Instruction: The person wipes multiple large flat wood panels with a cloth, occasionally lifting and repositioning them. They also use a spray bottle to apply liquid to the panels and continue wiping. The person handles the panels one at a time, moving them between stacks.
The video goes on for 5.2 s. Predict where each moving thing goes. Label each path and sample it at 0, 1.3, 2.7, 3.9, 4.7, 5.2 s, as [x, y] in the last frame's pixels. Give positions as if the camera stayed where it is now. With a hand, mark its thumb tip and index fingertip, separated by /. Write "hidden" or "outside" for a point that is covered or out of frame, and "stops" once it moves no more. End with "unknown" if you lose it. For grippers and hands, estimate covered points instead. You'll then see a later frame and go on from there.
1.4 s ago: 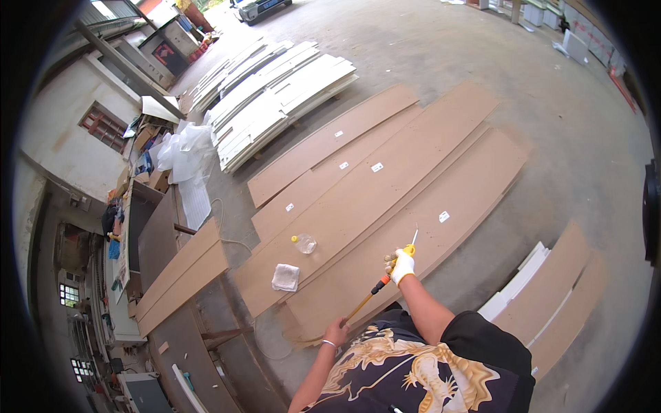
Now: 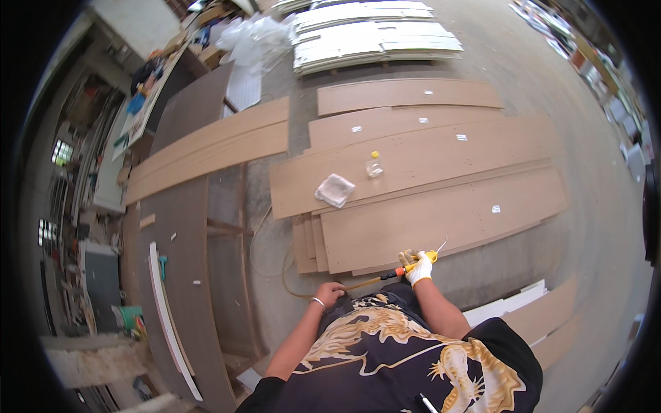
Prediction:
yellow air blow gun with hose: [424, 258] [415, 254] [399, 239] [317, 235] [438, 214] [465, 192]
stained white cloth: [335, 190] [335, 190] [314, 248] [259, 299] [267, 281] [277, 277]
left hand: [343, 293]/[343, 288] [322, 251]/[319, 248] [312, 262]/[305, 260] [266, 308]/[262, 309] [267, 291]/[262, 290] [275, 284]/[269, 282]
right hand: [420, 250]/[416, 251] [408, 243]/[402, 245] [381, 239]/[379, 240] [306, 240]/[308, 242] [425, 212]/[425, 214] [453, 190]/[453, 190]

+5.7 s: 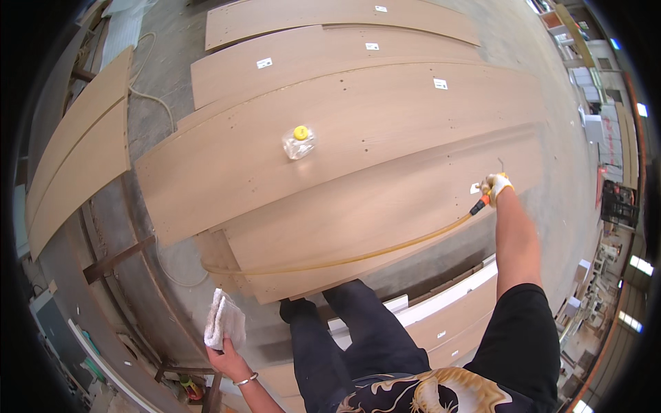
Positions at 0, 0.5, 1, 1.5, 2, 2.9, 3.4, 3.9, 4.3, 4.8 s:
yellow air blow gun with hose: [494, 184] [415, 255] [463, 256] [273, 316] [256, 303] hidden hidden hidden hidden hidden
stained white cloth: [224, 321] [234, 310] [211, 341] [205, 367] [224, 356] [366, 265] [424, 192] stops
long tan wood panel with label: [353, 121] [353, 121] [353, 121] [353, 121] [353, 121] [353, 121] [353, 121] [395, 113] stops
left hand: [224, 335]/[213, 330] [231, 324]/[221, 317] [214, 351]/[204, 345] [210, 374]/[203, 371] [230, 363]/[224, 361] [326, 220]/[321, 214] [365, 100]/[363, 80] [375, 83]/[364, 58] [374, 85]/[364, 58] [415, 79]/[402, 53]
right hand: [485, 169]/[487, 171] [410, 251]/[413, 251] [448, 253]/[449, 254] [257, 327]/[256, 319] [272, 332]/[269, 315] [375, 264]/[373, 259] [434, 186]/[429, 189] [433, 186]/[434, 191] [432, 188]/[433, 191] [430, 190]/[429, 193]

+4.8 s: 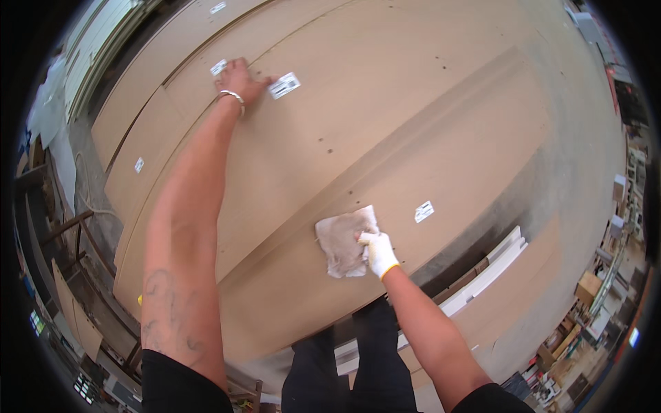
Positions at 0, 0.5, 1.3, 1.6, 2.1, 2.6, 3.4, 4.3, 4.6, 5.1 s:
stained white cloth: [346, 242] [340, 244] [358, 275] [362, 288] [376, 290] [401, 277] [376, 295] [296, 304] [286, 293] [288, 281]
clear plastic bottle with yellow cap: [140, 299] [140, 299] [140, 299] [140, 299] [140, 299] [140, 299] [140, 299] [216, 356] [211, 335] [202, 321]
long tan wood panel with label: [268, 155] [262, 163] [301, 212] [326, 235] [339, 250] [344, 238] [357, 234] stops
left hand: [273, 83]/[240, 59] [268, 75]/[234, 60] [303, 133]/[271, 108] [329, 164]/[298, 136] [344, 185]/[317, 158] [266, 207]/[254, 207] [317, 329]/[292, 323] [250, 335]/[232, 328] [232, 315]/[216, 306] [222, 295]/[223, 286]
right hand: [357, 233]/[359, 235] [348, 239]/[353, 245] [362, 277]/[357, 272] [362, 290]/[361, 286] [381, 289]/[379, 287] [408, 273]/[402, 261] [378, 293]/[380, 276] [308, 322]/[302, 291] [296, 308]/[292, 278] [298, 289]/[291, 269]

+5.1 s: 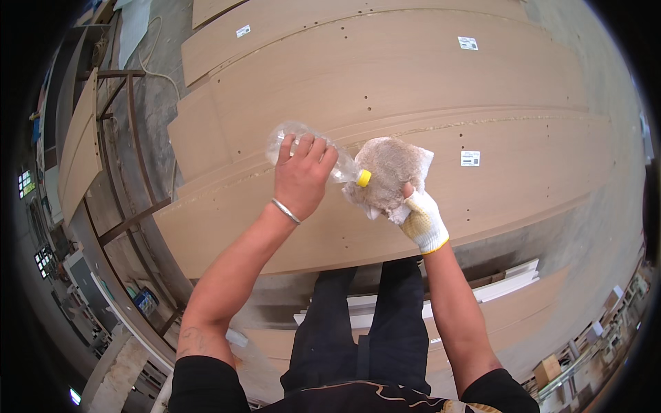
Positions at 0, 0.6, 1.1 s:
stained white cloth: [391, 177] [390, 149] [350, 167]
clear plastic bottle with yellow cap: [313, 153] [288, 96] [289, 95]
left hand: [313, 160]/[325, 148] [296, 107]/[277, 94] [344, 180]/[345, 163]
right hand: [409, 182]/[392, 171] [441, 146]/[409, 135] [376, 219]/[367, 186]

